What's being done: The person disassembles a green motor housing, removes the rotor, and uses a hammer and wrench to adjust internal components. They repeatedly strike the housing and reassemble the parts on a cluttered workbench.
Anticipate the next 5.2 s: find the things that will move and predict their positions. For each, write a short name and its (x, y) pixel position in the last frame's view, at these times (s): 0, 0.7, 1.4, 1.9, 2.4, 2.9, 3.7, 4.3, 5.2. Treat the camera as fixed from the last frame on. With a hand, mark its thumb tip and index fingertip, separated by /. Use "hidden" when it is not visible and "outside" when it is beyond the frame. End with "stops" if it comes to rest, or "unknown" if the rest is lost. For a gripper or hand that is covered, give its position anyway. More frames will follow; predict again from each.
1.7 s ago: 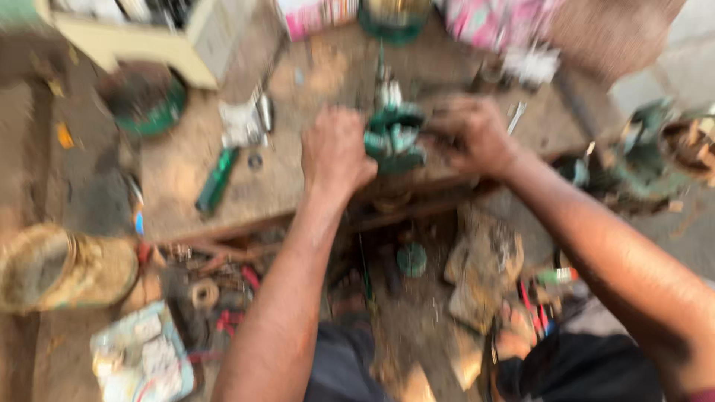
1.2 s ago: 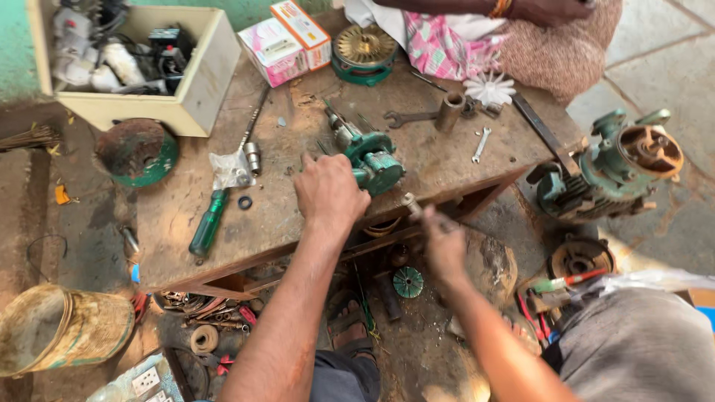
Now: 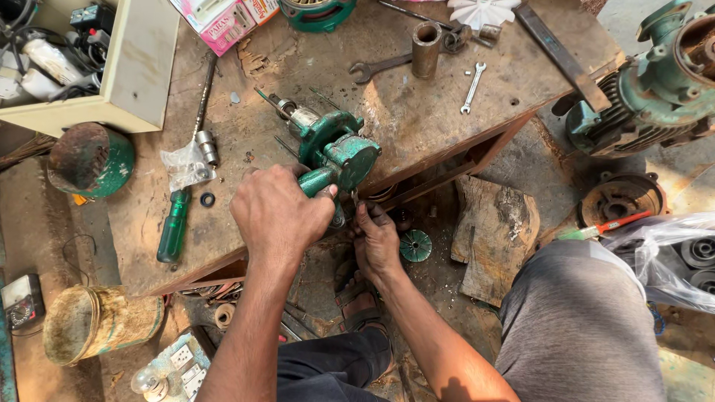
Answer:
green pump housing with rotor: (332, 151) (339, 150) (335, 143) (326, 155) (297, 184) (313, 191) (310, 200) (314, 195) (299, 201)
silver open-ended wrench: (356, 207) (351, 214) (342, 205) (432, 156) (475, 102) (451, 103) (458, 103) stops
left hand: (328, 191)/(303, 188) (331, 190)/(308, 177) (330, 185)/(299, 187) (308, 186)/(289, 171) (262, 186)/(214, 167) (266, 200)/(250, 174) (256, 202)/(251, 172) (258, 201)/(253, 170) (252, 201)/(241, 171)
right hand: (362, 207)/(357, 207) (355, 210)/(338, 226) (356, 211)/(344, 230) (436, 166)/(442, 156) (476, 113)/(487, 102) (456, 109)/(477, 93) (334, 155)/(339, 151) (324, 162)/(347, 152) (334, 154)/(382, 118)

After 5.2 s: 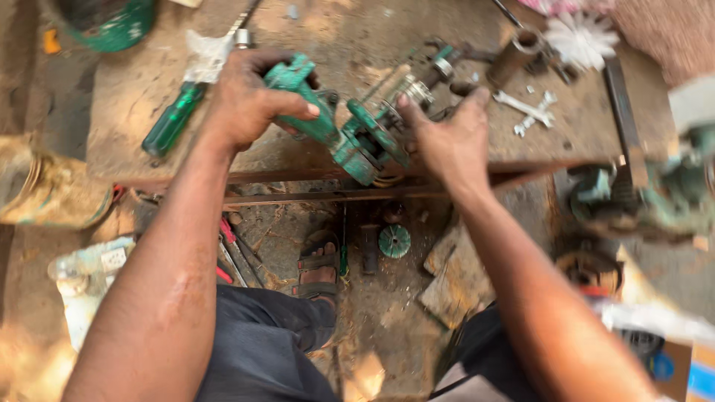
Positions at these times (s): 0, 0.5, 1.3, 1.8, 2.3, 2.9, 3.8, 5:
green pump housing with rotor: (357, 132) (379, 132) (362, 120) (370, 113) (391, 109) (377, 102) (384, 109) (369, 69)
rough wooden block: (456, 277) (456, 277) (526, 264) (516, 269) (539, 239) (553, 206) stops
left hand: (310, 108)/(309, 70) (336, 92)/(330, 69) (321, 57)/(320, 58) (338, 46)/(335, 46) (357, 43)/(344, 35) (334, 52)/(319, 38) (344, 59)/(319, 36) (384, 16)/outside
right hand: (409, 98)/(478, 81) (434, 301)/(433, 276) (446, 282)/(507, 292) (459, 293)/(514, 303) (489, 253)/(521, 272) (710, 173)/outside (473, 97)/(480, 35) (420, 116)/(435, 130)

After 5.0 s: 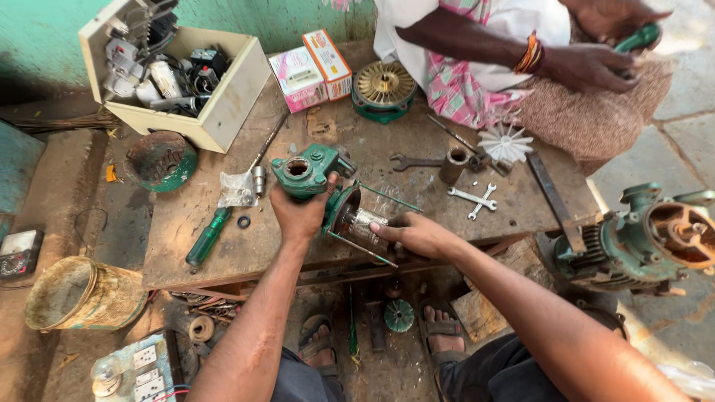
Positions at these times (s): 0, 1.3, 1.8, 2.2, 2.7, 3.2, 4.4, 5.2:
green pump housing with rotor: (333, 201) (336, 204) (337, 206) (336, 203) (336, 205) (333, 202) (339, 210) (357, 200)
left hand: (335, 176)/(314, 160) (337, 189)/(311, 159) (339, 193)/(318, 164) (337, 199)/(312, 159) (334, 203)/(313, 161) (327, 202)/(312, 177) (334, 209)/(314, 168) (354, 204)/(338, 179)
right hand: (375, 228)/(393, 232) (374, 249)/(389, 219) (372, 253)/(388, 216) (380, 252)/(382, 215) (413, 262)/(421, 254) (419, 254)/(418, 264) (421, 252)/(419, 272) (434, 260)/(438, 270)

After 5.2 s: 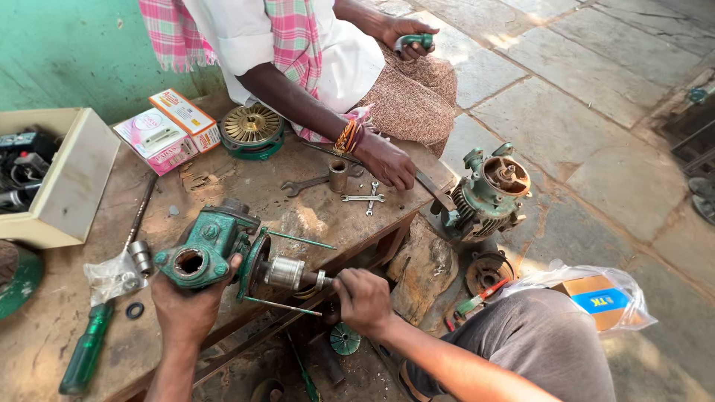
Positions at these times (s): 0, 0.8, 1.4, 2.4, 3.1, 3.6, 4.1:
green pump housing with rotor: (240, 257) (244, 236) (218, 239) (211, 237) (201, 240) (194, 245) (183, 252)
left hand: (237, 262)/(209, 245) (222, 224)/(200, 216) (188, 219)/(161, 230) (230, 267)/(170, 250) (165, 232)/(168, 238) (172, 226)/(163, 224) (150, 244)/(144, 247)
right hand: (339, 277)/(347, 284) (336, 231)/(345, 254) (361, 376)/(359, 345) (366, 394)/(354, 358) (359, 393)/(359, 360) (365, 387)/(355, 357) (319, 323)/(329, 282)

